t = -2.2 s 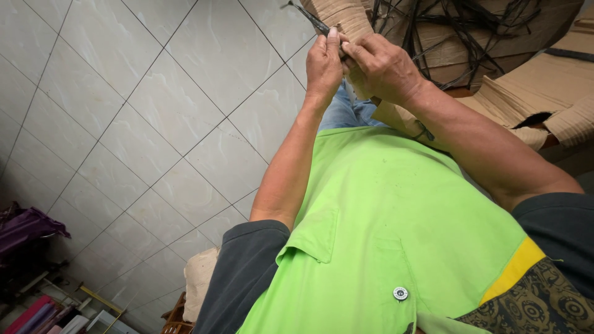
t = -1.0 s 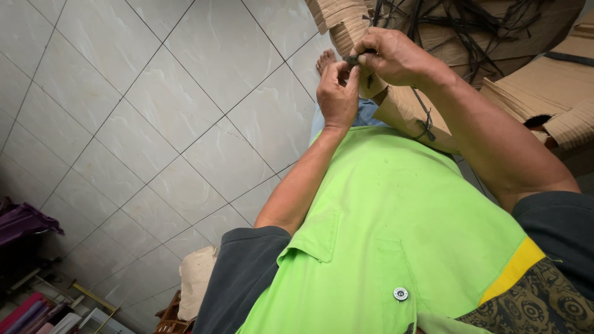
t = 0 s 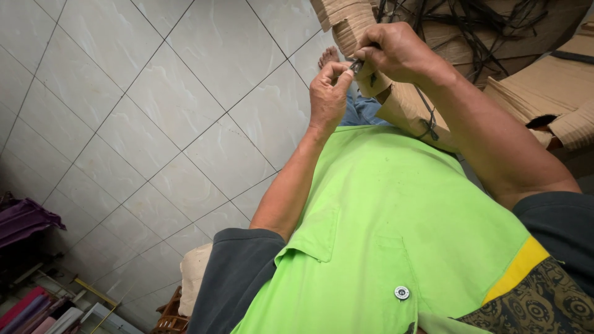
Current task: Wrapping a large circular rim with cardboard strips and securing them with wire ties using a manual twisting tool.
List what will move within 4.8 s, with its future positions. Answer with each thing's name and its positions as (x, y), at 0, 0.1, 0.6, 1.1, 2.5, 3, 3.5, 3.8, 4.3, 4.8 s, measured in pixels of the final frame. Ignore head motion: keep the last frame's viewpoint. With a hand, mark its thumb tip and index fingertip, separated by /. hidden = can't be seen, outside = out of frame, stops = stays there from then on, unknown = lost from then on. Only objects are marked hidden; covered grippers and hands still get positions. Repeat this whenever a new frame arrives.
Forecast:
black plastic tie string: (356, 65) (357, 64) (359, 56) (356, 61) (362, 43) (371, 30) (372, 31) (373, 39) stops
left hand: (349, 71)/(352, 76) (348, 71)/(350, 74) (357, 64)/(358, 79) (334, 82)/(333, 100) (365, 32)/(356, 49) (364, 38)/(369, 41) (370, 39)/(366, 46) (370, 36)/(360, 49) (372, 36)/(352, 55) (369, 35)/(354, 60)
right hand: (357, 53)/(361, 55) (360, 48)/(366, 49) (366, 42)/(377, 43) (371, 34)/(383, 41) (383, 27)/(390, 42) (370, 27)/(382, 33) (377, 31)/(385, 24) (381, 30)/(384, 35) (382, 33)/(385, 36) (371, 46)/(373, 55)

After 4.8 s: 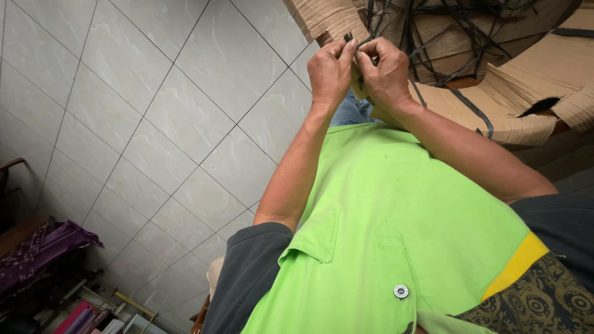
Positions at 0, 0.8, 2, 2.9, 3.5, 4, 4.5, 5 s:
black plastic tie string: (358, 45) (358, 49) (353, 56) (356, 51) stops
black plastic tie string: hidden hidden hidden hidden hidden hidden (420, 48) outside
left hand: (354, 40)/(341, 66) (350, 50)/(352, 41) (338, 67)/(336, 71) (382, 105)/(377, 121) (398, 102)/(382, 114) (400, 96)/(398, 109) (405, 86)/(381, 103) (395, 105)/(378, 109)
right hand: (359, 50)/(362, 58) (354, 55)/(349, 52) (361, 38)/(376, 52) (387, 129)/(398, 97) (388, 125)/(399, 106) (421, 74)/(410, 79) (438, 55)/(430, 45) (534, 13)/(505, 9)

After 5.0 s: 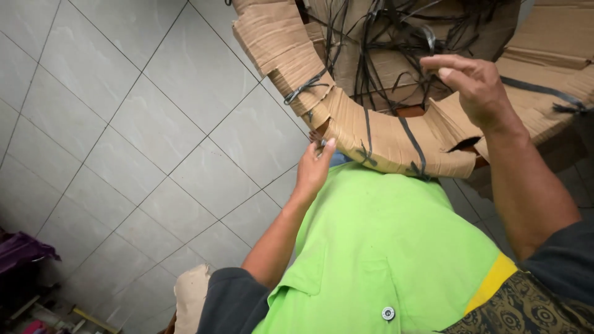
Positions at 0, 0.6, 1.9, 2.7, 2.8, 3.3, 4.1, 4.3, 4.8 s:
black plastic tie string: (429, 41) (346, 144) (307, 132) (376, 155) (386, 151) (368, 150) (368, 90) (354, 86) (364, 107)
left hand: (334, 140)/(325, 140) (334, 166)/(340, 149) (300, 149)/(313, 165) (329, 160)/(344, 152) (340, 161)/(362, 146) (337, 171)/(331, 180) (323, 153)/(323, 163) (318, 127)/(324, 133) (333, 116)/(338, 120)
right hand: (442, 72)/(421, 65) (355, 155)/(336, 147) (440, 138)/(432, 107) unknown

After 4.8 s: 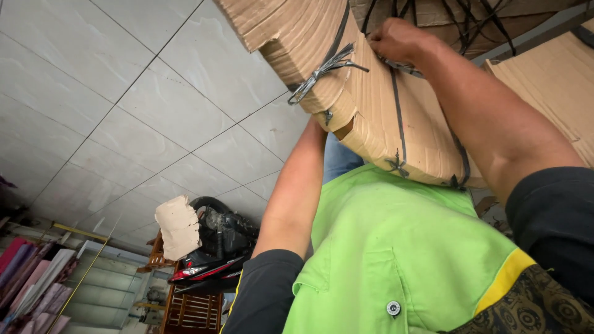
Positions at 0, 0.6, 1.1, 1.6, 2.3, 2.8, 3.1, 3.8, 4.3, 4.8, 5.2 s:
black plastic tie string: (390, 63) (330, 142) (367, 170) (379, 184) (357, 166) (338, 156) (337, 156) (371, 146) (361, 156) (347, 161) (345, 157)
left hand: (344, 73)/(348, 76) (322, 161)/(318, 166) (342, 207)/(337, 210) (372, 209)/(368, 199) (366, 152)/(361, 166) (350, 159)/(360, 173) (360, 164)/(359, 179) (361, 163)/(375, 150) (361, 152)/(360, 161) (338, 146)/(345, 148) (334, 139)/(346, 142)
right hand: (370, 44)/(368, 47) (399, 122)/(401, 120) (397, 149)/(407, 147) (370, 177)/(369, 180) (355, 202)/(348, 186) (416, 158)/(431, 152) (365, 173)/(346, 158) (461, 110)/(471, 124) (414, 160)/(402, 132) (348, 169)/(346, 162) (344, 176)/(336, 164)

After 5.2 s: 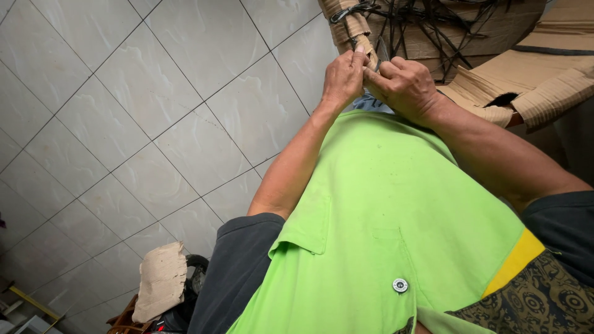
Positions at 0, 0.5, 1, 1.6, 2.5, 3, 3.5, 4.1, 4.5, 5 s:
black plastic tie string: (368, 67) (369, 71) (369, 75) (364, 88) (364, 80) (373, 73) (372, 72) (389, 61) (387, 55) (373, 49)
left hand: (361, 47)/(367, 69) (355, 56)/(357, 50) (373, 89)/(366, 94) (354, 92)/(353, 98) (334, 102)/(331, 116) (312, 73)/(330, 70) (357, 71)/(363, 83) (381, 54)/(375, 52) (379, 61)/(378, 75) (375, 51)/(375, 76)
right hand: (367, 77)/(361, 65) (378, 81)/(368, 79) (372, 82)/(370, 87) (372, 79)/(370, 85) (382, 55)/(387, 56) (389, 60)/(392, 70) (387, 59)/(389, 69) (421, 57)/(422, 62) (388, 22)/(388, 20) (380, 64)/(378, 52)

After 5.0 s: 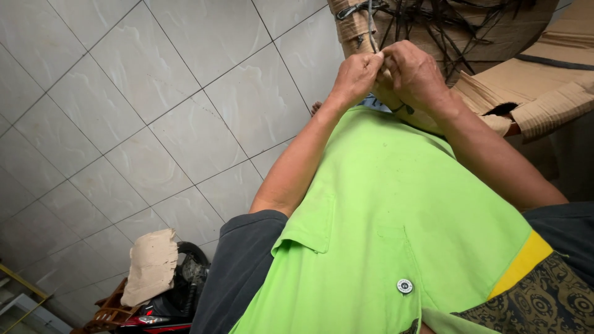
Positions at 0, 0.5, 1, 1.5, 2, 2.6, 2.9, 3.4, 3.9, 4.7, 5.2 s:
black plastic tie string: (380, 53) (375, 60) (371, 62) (374, 70) stops
black plastic tie string: hidden hidden hidden hidden hidden hidden hidden hidden outside outside (295, 59)
left hand: (381, 54)/(379, 79) (377, 53)/(369, 78) (369, 77)/(365, 55) (366, 74)/(370, 56) (370, 81)/(368, 68) (348, 84)/(346, 88) (344, 83)/(340, 85) outside outside outside/(315, 1) outside
right hand: (385, 67)/(384, 55) (378, 70)/(379, 58) (375, 67)/(377, 65) (381, 74)/(378, 75) (375, 72)/(372, 79) (391, 62)/(403, 69) (391, 62)/(393, 75) (390, 41)/(394, 54) outside outside (323, 104)/(317, 96)

